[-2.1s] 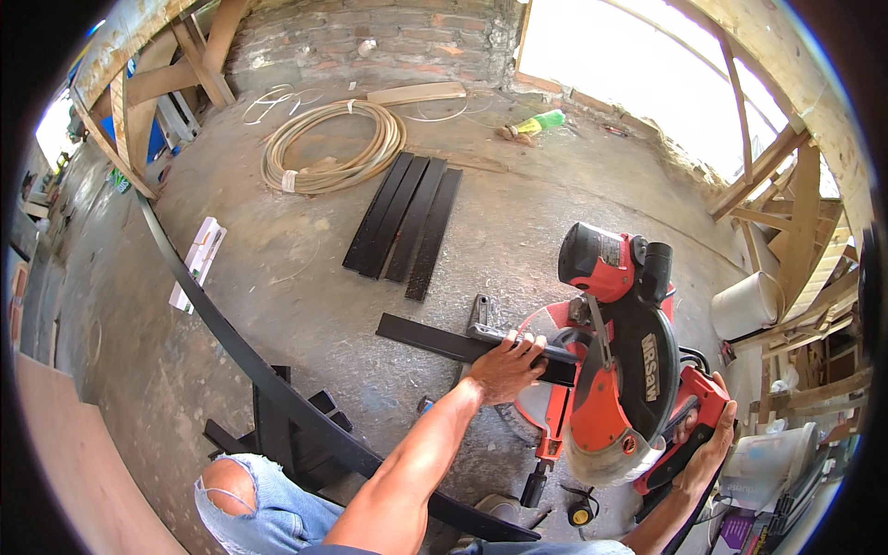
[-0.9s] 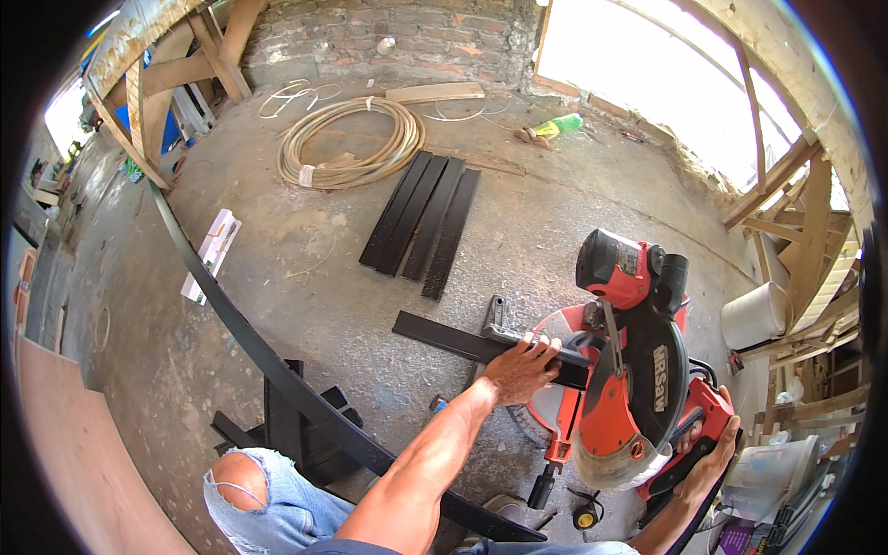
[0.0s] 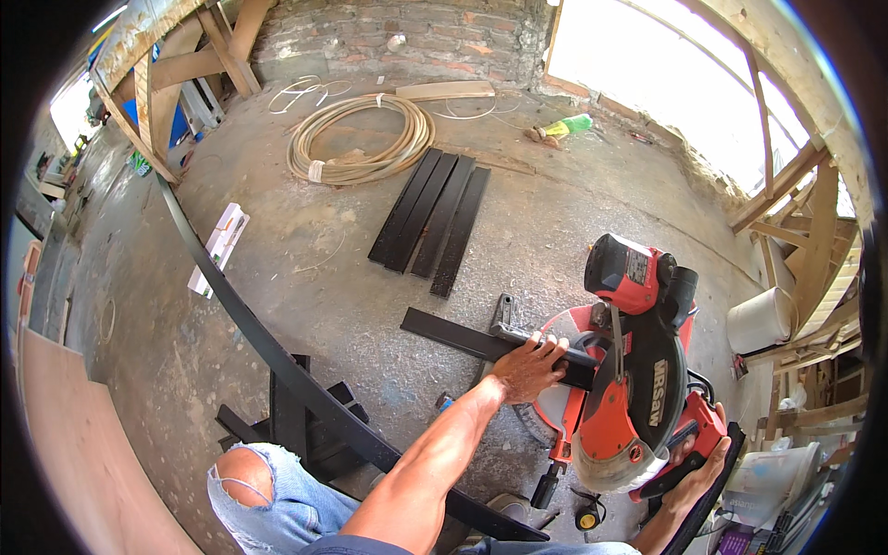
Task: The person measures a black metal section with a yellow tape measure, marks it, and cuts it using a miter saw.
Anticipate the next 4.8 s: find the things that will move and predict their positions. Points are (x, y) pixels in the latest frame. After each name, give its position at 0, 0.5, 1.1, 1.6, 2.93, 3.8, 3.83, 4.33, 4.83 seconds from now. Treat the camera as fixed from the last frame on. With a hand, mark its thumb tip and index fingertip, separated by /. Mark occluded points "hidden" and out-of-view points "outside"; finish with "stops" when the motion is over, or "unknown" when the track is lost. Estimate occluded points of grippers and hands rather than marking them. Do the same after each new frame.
black metal section: (497, 350) (494, 349) (495, 351) (493, 350) (494, 349) (490, 347) (491, 348) (480, 339) (448, 316)
red and black miter saw: (634, 376) (626, 381) (635, 374) (633, 372) (630, 378) (633, 366) (637, 359) (658, 351) (654, 326)
left hand: (550, 384)/(562, 365) (551, 385)/(559, 365) (545, 385)/(558, 363) (544, 385)/(557, 362) (545, 384)/(557, 363) (542, 383)/(553, 361) (541, 382)/(553, 360) (418, 308)/(392, 321) (387, 259)/(400, 264)
right hand: (733, 438)/(719, 406) (705, 462)/(702, 428) (746, 417)/(726, 390) (749, 411)/(728, 385) (733, 440)/(715, 405) (740, 403)/(715, 387) (745, 389)/(719, 378) (751, 281)/(736, 288) (683, 442)/(694, 426)

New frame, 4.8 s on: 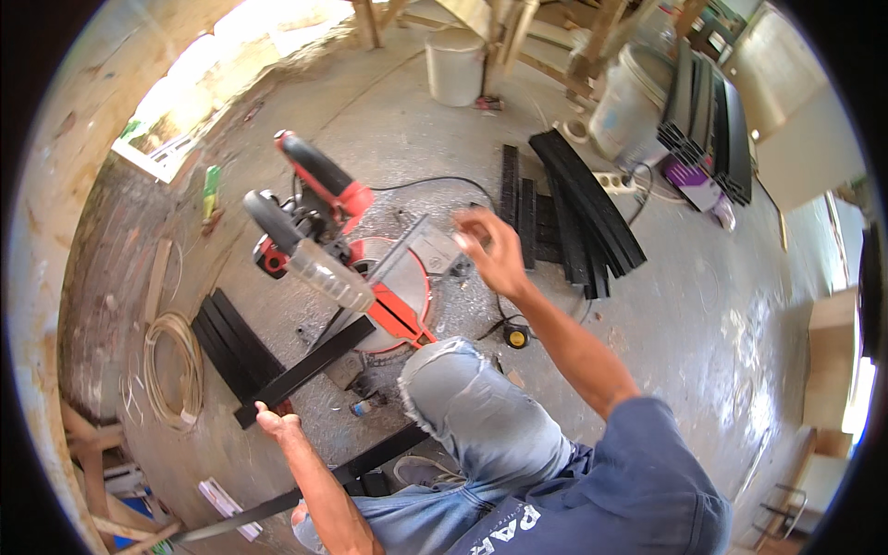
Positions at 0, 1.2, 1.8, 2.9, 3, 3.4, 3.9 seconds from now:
black metal section: (305, 370) (213, 446) (232, 454) (234, 451) stops
yellow and black tape measure: (516, 336) (258, 431) (258, 400) (293, 384) (289, 375) (287, 365) (287, 364)
left hand: (249, 402)/(256, 392) (206, 428)/(201, 414) (198, 443)/(200, 444) (183, 508)/(190, 474) (183, 521)/(187, 490) (186, 530)/(189, 504) (186, 531)/(188, 504)
right hand: (454, 245)/(453, 221) (320, 415)/(267, 332) (284, 407)/(247, 371) (320, 378)/(293, 366) (318, 369)/(287, 356) (313, 360)/(277, 345) (311, 361)/(274, 345)

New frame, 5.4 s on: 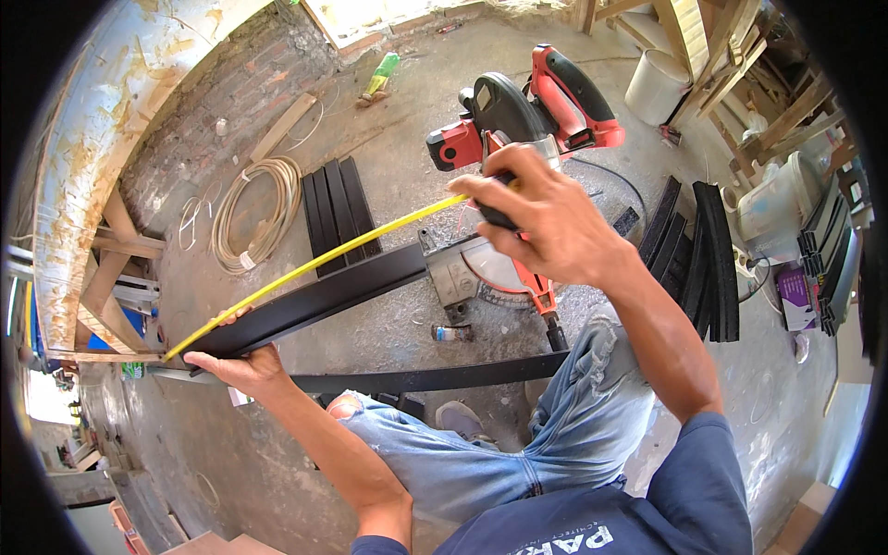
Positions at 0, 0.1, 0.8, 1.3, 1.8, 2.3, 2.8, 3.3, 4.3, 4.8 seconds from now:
black metal section: (311, 304) (297, 314) (413, 297) (440, 276) stops
red and black miter saw: (513, 169) (513, 169) (513, 169) (513, 169) (513, 169) (518, 169) (539, 203) (546, 219) (542, 214) (543, 211)
yellow and black tape measure: (499, 205) (557, 205) (620, 367) (624, 369) stops
left hand: (184, 358)/(215, 326) (181, 351)/(213, 323) (455, 293)/(444, 260) (492, 276)/(494, 250) (487, 271)/(498, 247) (489, 266)/(497, 246) (495, 264)/(500, 242) (499, 265)/(503, 243) stops
right hand: (496, 235)/(469, 190) (543, 229)/(527, 181) (607, 372)/(631, 352) (614, 375)/(635, 357) (661, 274)/(675, 256) (532, 72)/(539, 65) (608, 201)/(628, 152) (624, 242)/(647, 205) (648, 191)/(626, 178) (647, 185)/(624, 167)

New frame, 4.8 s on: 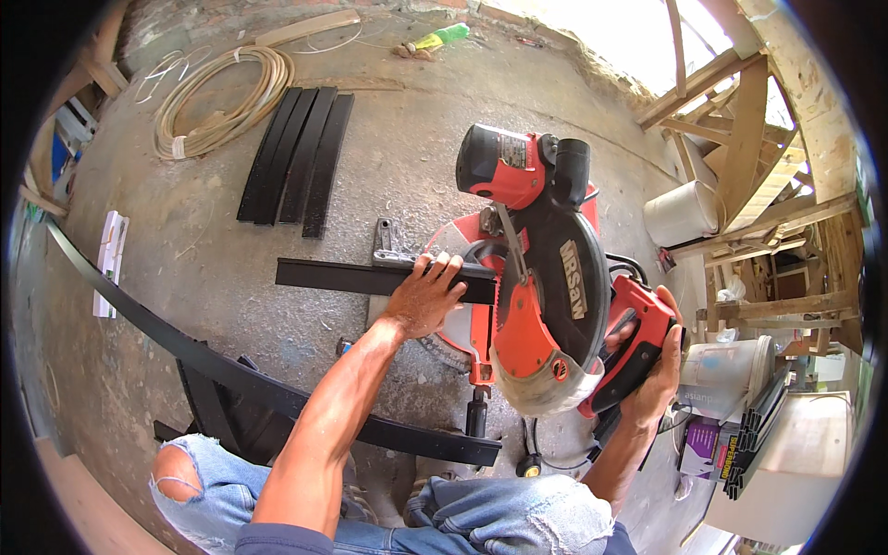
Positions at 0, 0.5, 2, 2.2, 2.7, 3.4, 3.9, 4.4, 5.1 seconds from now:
right hand: (684, 326)/(663, 290) (693, 305)/(672, 272) (681, 282)/(658, 255) (680, 283)/(658, 257) (675, 288)/(654, 261) (678, 304)/(661, 274) (680, 313)/(665, 283) (682, 317)/(669, 288) (682, 321)/(667, 291)

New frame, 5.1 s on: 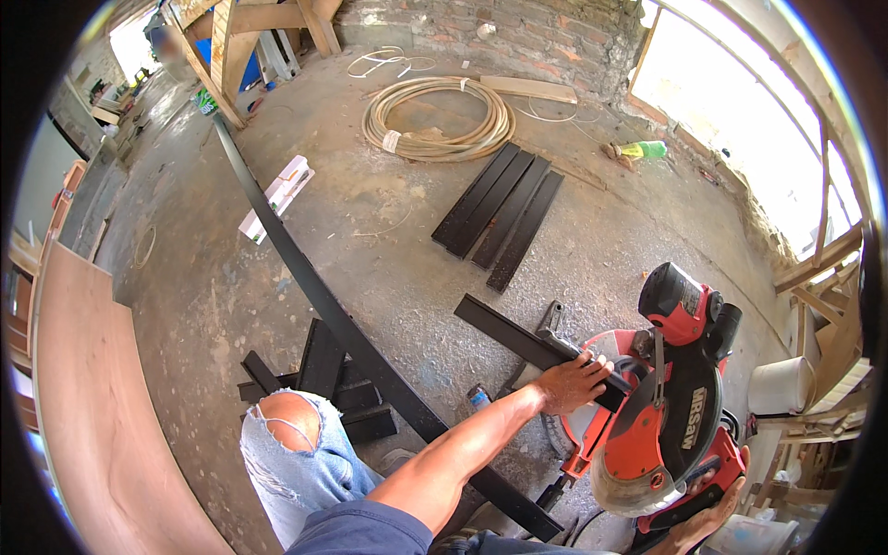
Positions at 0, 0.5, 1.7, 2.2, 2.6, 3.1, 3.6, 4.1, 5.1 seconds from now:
black metal section: (541, 354) (540, 353) (542, 353) (544, 353) (545, 347) (546, 350) (537, 342) (462, 238) (364, 150)
red and black miter saw: (659, 400) (659, 400) (663, 400) (659, 407) (675, 424) (717, 404) (739, 405) stops
left hand: (587, 405)/(599, 383) (588, 405)/(599, 383) (588, 402)/(599, 384) (587, 400)/(601, 385) (591, 401)/(603, 382) (562, 360)/(548, 332) (511, 322)/(503, 331) (449, 220)/(443, 229) (381, 147)/(362, 126)
right hand: (746, 476)/(745, 449) (744, 477)/(743, 450) (735, 487)/(734, 458) (718, 503)/(726, 476) (755, 460)/(752, 433) (800, 355)/(782, 348) (794, 405)/(784, 386) (572, 530)/(581, 523) (553, 545)/(568, 537)

